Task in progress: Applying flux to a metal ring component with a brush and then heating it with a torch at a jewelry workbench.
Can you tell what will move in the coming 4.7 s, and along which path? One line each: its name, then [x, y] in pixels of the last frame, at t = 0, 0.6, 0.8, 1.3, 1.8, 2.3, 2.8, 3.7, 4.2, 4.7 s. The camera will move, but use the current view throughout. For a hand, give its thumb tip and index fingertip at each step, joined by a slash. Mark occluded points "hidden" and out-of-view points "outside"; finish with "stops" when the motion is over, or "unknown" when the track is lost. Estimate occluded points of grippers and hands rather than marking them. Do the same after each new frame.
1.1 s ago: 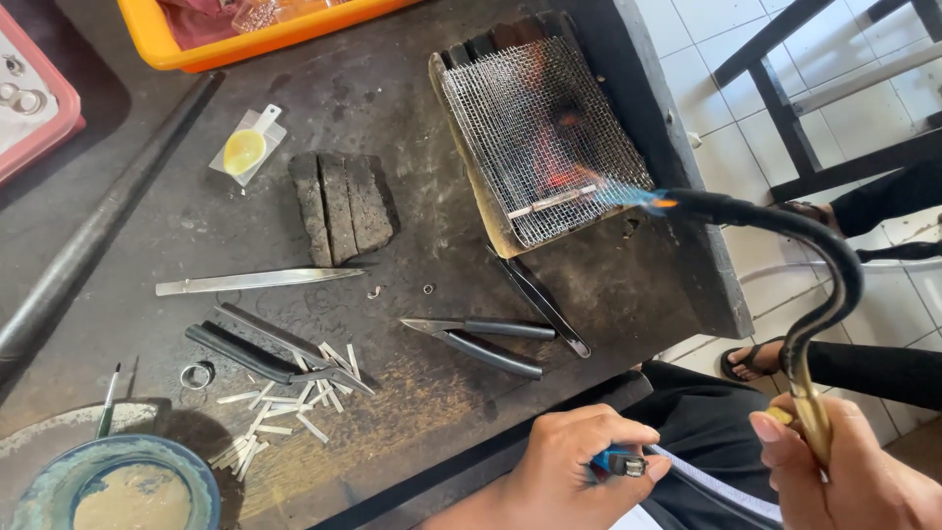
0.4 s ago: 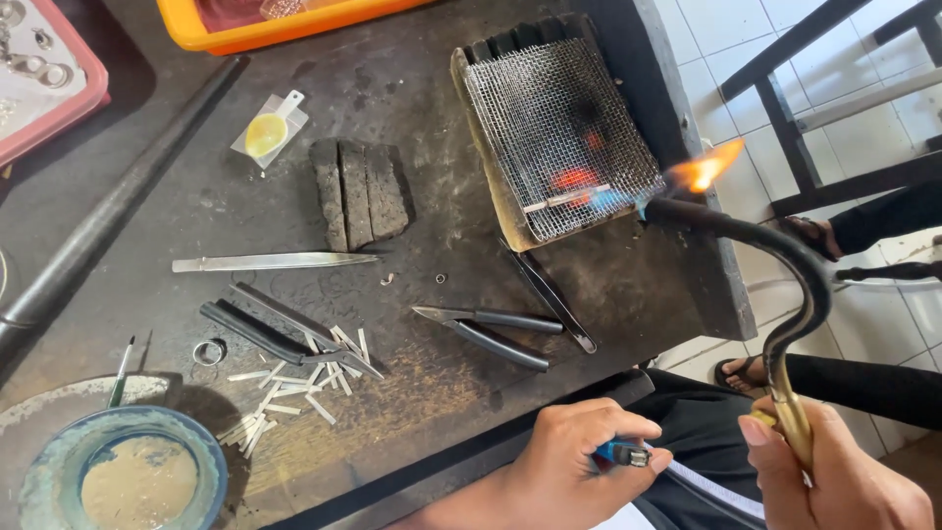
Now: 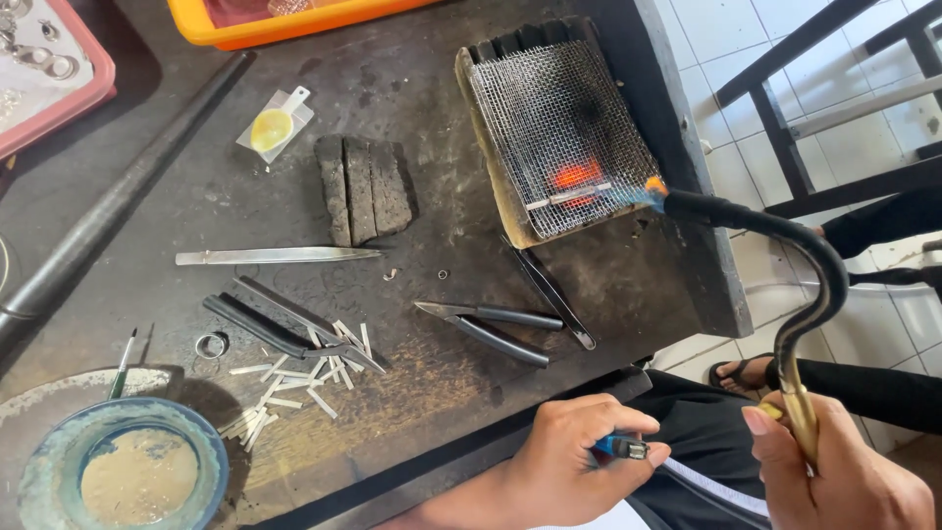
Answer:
curved black and brass gas torch: [829, 268] [779, 289] [840, 273] [790, 284] [835, 278] [782, 288] [847, 285] [796, 299] [817, 290] [852, 283]
right hand: [758, 412]/[776, 403] [746, 424]/[761, 395] [766, 414]/[783, 396] [750, 422]/[760, 408] [762, 418]/[774, 405] [746, 425]/[757, 411] [769, 430]/[779, 417] [750, 428]/[761, 413] [750, 424]/[762, 414] [763, 427]/[774, 418]

